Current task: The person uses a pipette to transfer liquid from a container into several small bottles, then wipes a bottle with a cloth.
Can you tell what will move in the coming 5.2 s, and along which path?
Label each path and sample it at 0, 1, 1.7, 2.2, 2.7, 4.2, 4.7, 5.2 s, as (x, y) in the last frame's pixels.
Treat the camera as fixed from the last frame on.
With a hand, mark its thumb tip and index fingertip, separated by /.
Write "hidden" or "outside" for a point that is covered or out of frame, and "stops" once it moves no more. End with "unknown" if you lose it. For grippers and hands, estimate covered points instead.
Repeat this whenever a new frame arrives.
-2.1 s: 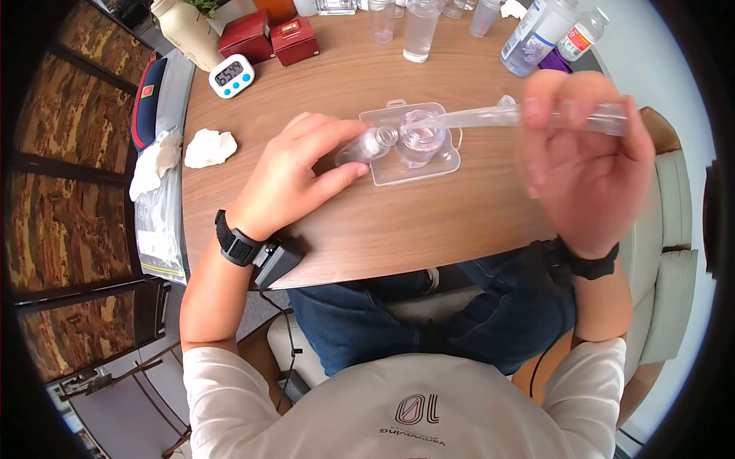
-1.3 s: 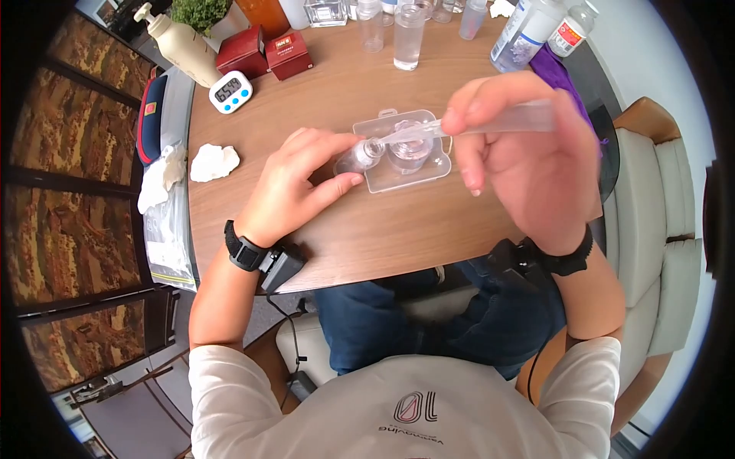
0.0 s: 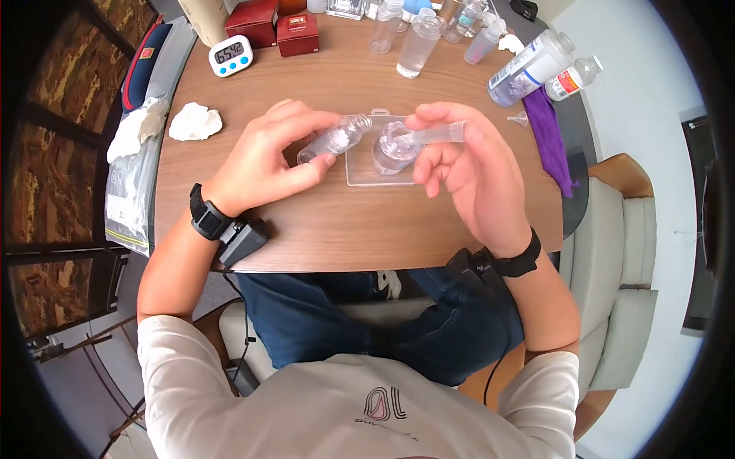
clear plastic pipette: (427, 135) (470, 138) (468, 145) (467, 146) (468, 147) (424, 131) (509, 131) (467, 136)
left hand: (321, 158)/(336, 123) (328, 164)/(340, 130) (331, 170)/(350, 133) stops
right hand: (469, 121)/(421, 111) (553, 126)/(506, 136) (574, 153)/(514, 160) (591, 161)/(507, 161) (579, 153)/(515, 164) (468, 105)/(414, 114) (610, 144)/(569, 134) (577, 130)/(507, 127)

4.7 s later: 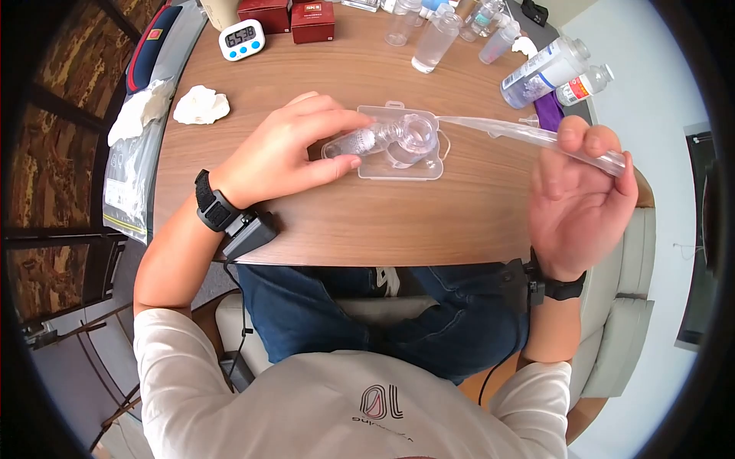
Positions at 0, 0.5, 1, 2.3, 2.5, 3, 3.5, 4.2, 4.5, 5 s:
small clear bottle: (361, 141) (362, 142) hidden (361, 138) (361, 138) (362, 139) (363, 139) (362, 139) (363, 138) (352, 123)
clear plastic pipette: (534, 135) (494, 137) (493, 139) (453, 126) (449, 128) (490, 132) (492, 141) (489, 141) (522, 136) (453, 129)
right hand: (628, 157)/(594, 145) (600, 140)/(537, 132) (593, 142)/(538, 140) (513, 105)/(449, 97) (502, 106)/(438, 105) (579, 126)/(515, 123) (596, 146)/(524, 140) (610, 147)/(510, 128) (630, 157)/(551, 135) (522, 110)/(460, 92)

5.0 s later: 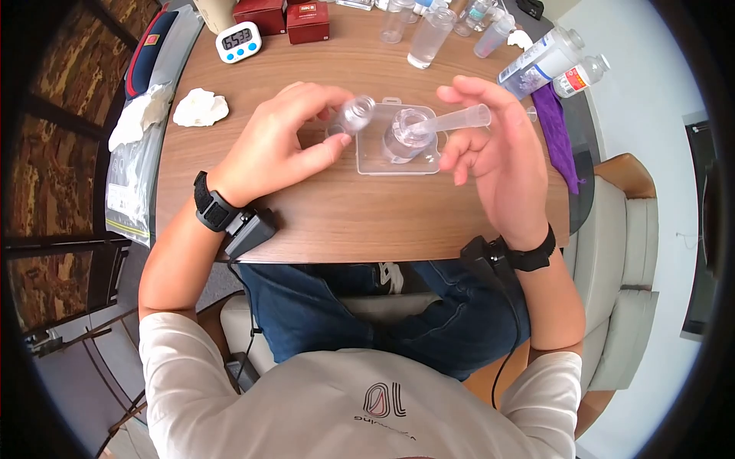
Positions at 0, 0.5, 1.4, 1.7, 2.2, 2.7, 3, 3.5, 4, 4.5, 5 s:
small clear bottle: (349, 119) (339, 117) (333, 101) (331, 101) (332, 101) (340, 111) (340, 121) (345, 124) (353, 135) stops
clear plastic pipette: (449, 122) (453, 123) (453, 123) (453, 123) (453, 123) (453, 123) (448, 125) (444, 121) (521, 118) (494, 119) (490, 118)
left hand: (342, 141)/(350, 104) (336, 138)/(333, 102) (330, 120)/(327, 81) (328, 121)/(325, 80) (329, 123)/(327, 80) (333, 134)/(340, 92) (330, 140)/(350, 100) (332, 142)/(352, 104) (339, 154)/(359, 115) stops
right hand: (516, 99)/(454, 84) (565, 109)/(492, 82) (434, 274)/(419, 282) (276, 413)/(267, 418) (274, 427)/(276, 434) (600, 143)/(550, 113) (494, 113)/(441, 95) (486, 103)/(433, 107) (621, 138)/(579, 130) (590, 123)/(539, 123) (606, 118)/(529, 107)

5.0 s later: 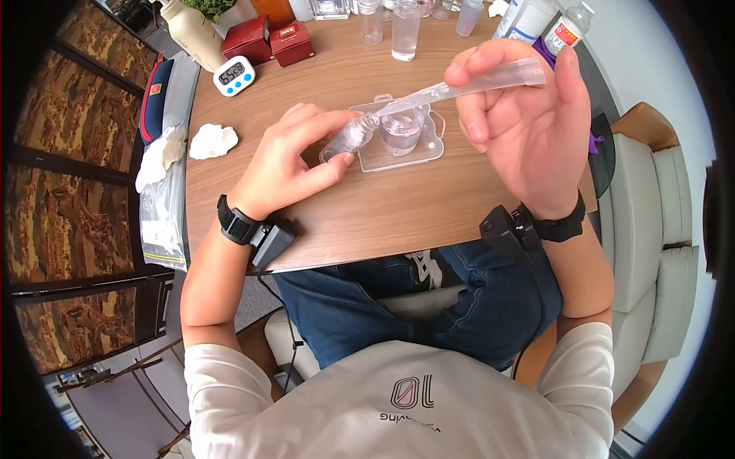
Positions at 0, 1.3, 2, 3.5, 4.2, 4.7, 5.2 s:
small clear bottle: (349, 137) (348, 133) (323, 112) (350, 136) (348, 135) stops
clear plastic pipette: (459, 87) (432, 96) (430, 100) (464, 90) (462, 88) (456, 91) (431, 96)
left hand: (341, 158)/(350, 119) (342, 153)/(348, 115) (322, 128)/(318, 91) (343, 154)/(352, 117) (343, 155)/(353, 117) (349, 152)/(353, 111) (347, 152)/(346, 113)
right hand: (573, 49)/(479, 61) (461, 57)/(415, 64) (459, 65)/(411, 79) (550, 51)/(495, 78) (561, 49)/(486, 73) (547, 47)/(470, 72) (472, 51)/(417, 69)

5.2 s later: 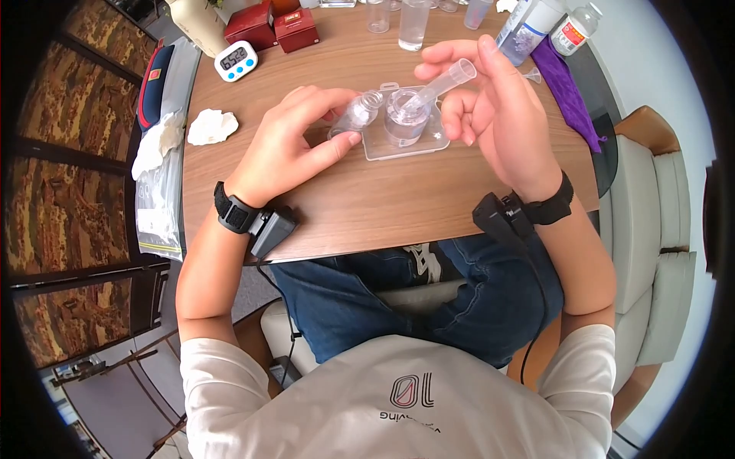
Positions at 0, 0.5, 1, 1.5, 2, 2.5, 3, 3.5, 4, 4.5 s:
clear plastic pipette: (441, 85) (436, 86) (441, 87) (486, 75) (474, 79) (468, 81) hidden hidden hidden hidden
right hand: (486, 40)/(428, 56) (472, 58)/(421, 65) (471, 53)/(434, 80) (589, 59)/(542, 63) (589, 59)/(510, 68) (576, 54)/(503, 71) (503, 50)/(451, 74) (477, 34)/(427, 81) (481, 43)/(431, 74) (468, 36)/(418, 68)

